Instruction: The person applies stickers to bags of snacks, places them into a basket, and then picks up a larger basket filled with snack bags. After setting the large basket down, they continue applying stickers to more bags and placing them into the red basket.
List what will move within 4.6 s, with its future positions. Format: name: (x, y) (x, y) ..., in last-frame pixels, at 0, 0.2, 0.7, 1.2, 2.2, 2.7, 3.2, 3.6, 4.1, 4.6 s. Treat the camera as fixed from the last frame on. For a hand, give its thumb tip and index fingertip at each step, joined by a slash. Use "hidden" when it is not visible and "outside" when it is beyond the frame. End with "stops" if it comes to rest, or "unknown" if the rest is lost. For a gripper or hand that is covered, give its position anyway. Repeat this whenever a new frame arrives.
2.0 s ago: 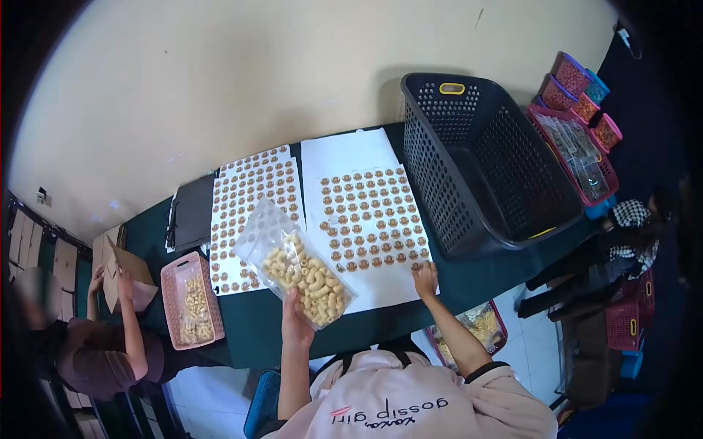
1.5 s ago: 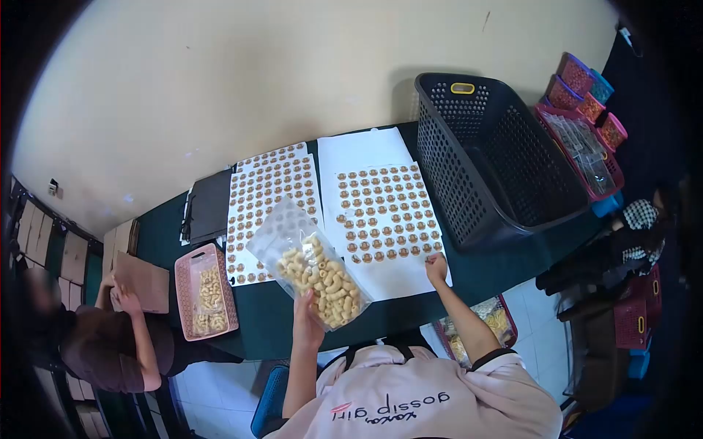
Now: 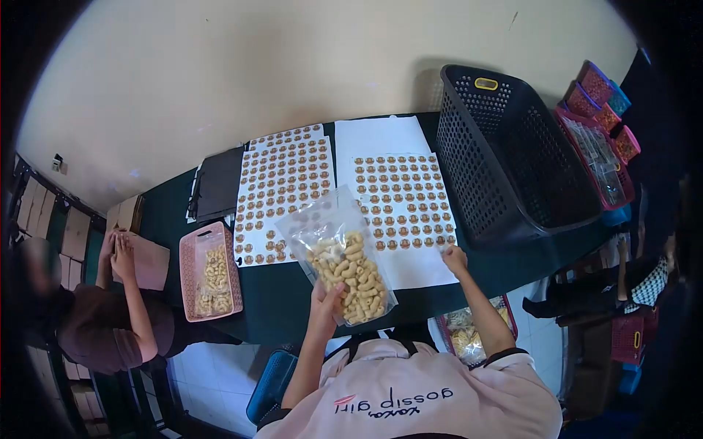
clear zip bag of curved snacks: (341, 261) (344, 262) (366, 261) (372, 263) (364, 266) (369, 262) (386, 251) (385, 240) (387, 232) (394, 221)
round brown sticker: (444, 249) (427, 253) (373, 274) (379, 273) (373, 275) (378, 278) (392, 267) (388, 254) (388, 244) (395, 233)
left hand: (338, 284)/(337, 270) (343, 280)/(341, 270) (365, 279)/(360, 266) (371, 280)/(367, 266) (366, 281)/(363, 275) (372, 276)/(367, 269) (383, 265)/(382, 263) (379, 251)/(378, 250) (387, 249)/(382, 240) (392, 233)/(388, 234)
right hand: (440, 256)/(447, 256) (427, 256)/(435, 257) (383, 273)/(384, 270) (387, 274)/(389, 267) (378, 276)/(387, 269) (394, 277)/(417, 235) (401, 263)/(416, 234) (392, 263)/(406, 224) (394, 245)/(405, 218) (398, 234)/(408, 210)

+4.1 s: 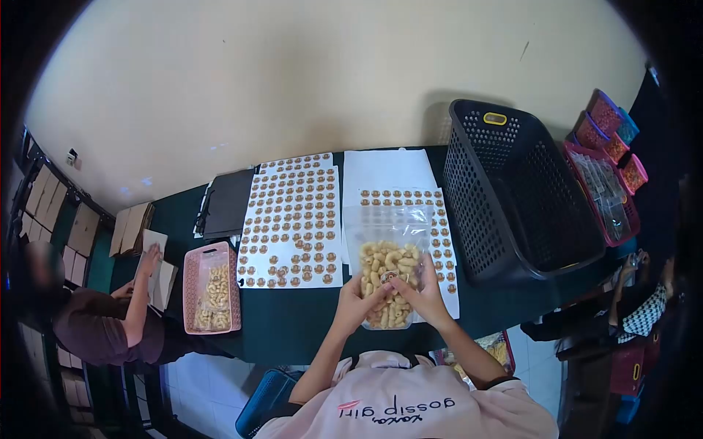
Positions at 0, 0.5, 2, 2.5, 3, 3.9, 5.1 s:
clear zip bag of curved snacks: (388, 268) (396, 257) (358, 272) (355, 281) (354, 275) (340, 285) (315, 290)
round brown sticker: (389, 280) (396, 269) (364, 284) (361, 294) (365, 290) hidden hidden
left hand: (387, 284)/(383, 275) (393, 269)/(390, 269) (359, 287)/(359, 281) (355, 302)/(354, 296) (314, 264)/(316, 258) (344, 282)/(341, 279) (290, 252)/(295, 255)
right hand: (394, 282)/(407, 255) (399, 270)/(410, 248) (370, 285)/(377, 260) (364, 295)/(370, 271) (366, 291)/(374, 262) (359, 292)/(360, 276) (347, 299)/(345, 302)

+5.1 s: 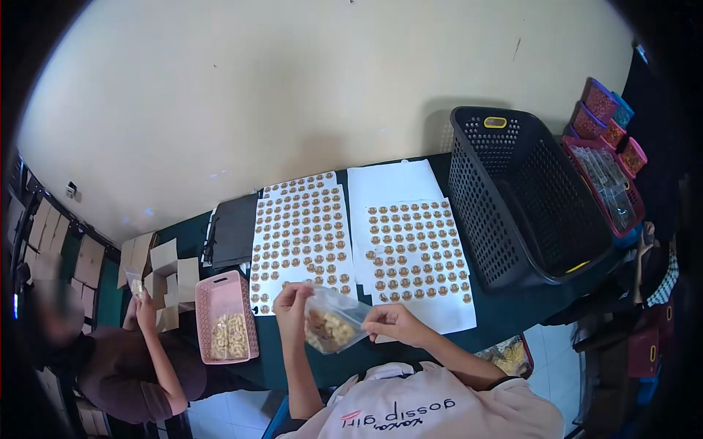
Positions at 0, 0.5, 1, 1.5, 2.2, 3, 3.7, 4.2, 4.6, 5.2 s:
clear zip bag of curved snacks: (334, 323) (364, 288) (346, 333) (307, 341) (328, 327) (312, 277) (238, 295) (229, 293) (217, 322) (224, 317)
left hand: (305, 287)/(310, 290) (368, 314)/(365, 304) (362, 320)/(360, 318) (300, 299)/(301, 306) (295, 284)/(306, 286) (353, 307)/(348, 291) (332, 317)/(316, 292) (245, 315)/(239, 311) (215, 334)/(220, 334) (234, 326)/(231, 333)
right hand: (366, 329)/(365, 332) (376, 317)/(374, 301) (369, 325)/(382, 319) (360, 334)/(367, 331) (392, 296)/(369, 314) (376, 302)/(377, 286) (367, 320)/(361, 310) (355, 323)/(349, 311) (374, 324)/(371, 315) (367, 341)/(364, 331)

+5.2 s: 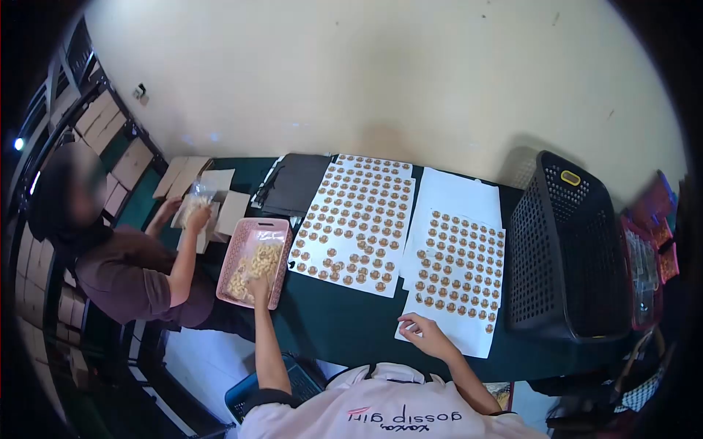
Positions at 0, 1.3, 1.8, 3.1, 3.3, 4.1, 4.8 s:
clear zip bag of curved snacks: (261, 260) (411, 297) hidden hidden hidden hidden hidden
large black basket with yellow handles: (568, 250) (561, 270) (549, 300) (542, 276) (550, 256) (471, 401) (363, 430)
left hand: (263, 273)/(256, 278) (540, 287)/(540, 281) (567, 196)/(564, 178) (514, 235)/(504, 229) (503, 240)/(490, 235) unknown
right hand: (402, 332)/(401, 321) (611, 337)/(610, 348) (615, 370)/(613, 378) (630, 340)/(639, 323) (642, 333)/(651, 316) (636, 335)/(636, 307) (441, 380)/(430, 373)

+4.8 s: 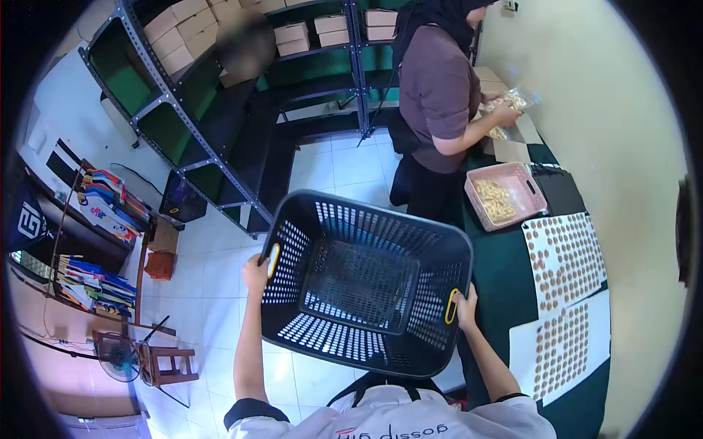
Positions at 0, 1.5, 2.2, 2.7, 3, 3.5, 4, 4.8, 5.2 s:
large black basket with yellow handles: (365, 283) (351, 268) (373, 269) (373, 269) (373, 269) hidden hidden hidden hidden
left hand: (267, 259)/(264, 259) (307, 248)/(302, 243) (335, 300)/(337, 298) (405, 370)/(406, 367) (427, 413)/(428, 412) (431, 423)/(431, 420) (410, 419)/(410, 416) (402, 411)/(404, 408) (421, 411)/(423, 409)
right hand: (458, 293)/(460, 281) (404, 277)/(407, 280) (378, 345)/(376, 354) outside outside outside outside/(385, 437) outside outside

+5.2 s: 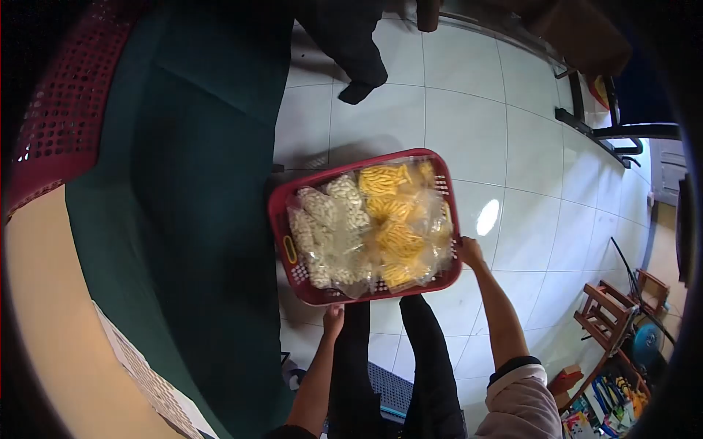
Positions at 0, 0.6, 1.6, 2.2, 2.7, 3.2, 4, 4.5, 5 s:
red basket of white and yellow snack bags: (366, 227) (413, 239) (433, 238) (341, 246) (344, 232) (334, 240) (344, 235) (337, 211) (312, 200)
left hand: (341, 308)/(338, 304) (341, 259)/(330, 261) (281, 228)/(276, 236) (116, 350)/(123, 351) (121, 330)/(126, 319) unknown
right hand: (455, 245)/(458, 245) (501, 239)/(498, 242) (583, 287)/(579, 301) (667, 297)/(656, 310) (672, 263)/(660, 276) (657, 228)/(632, 215) (663, 248)/(629, 227) (649, 248)/(624, 233) (621, 237)/(604, 227)

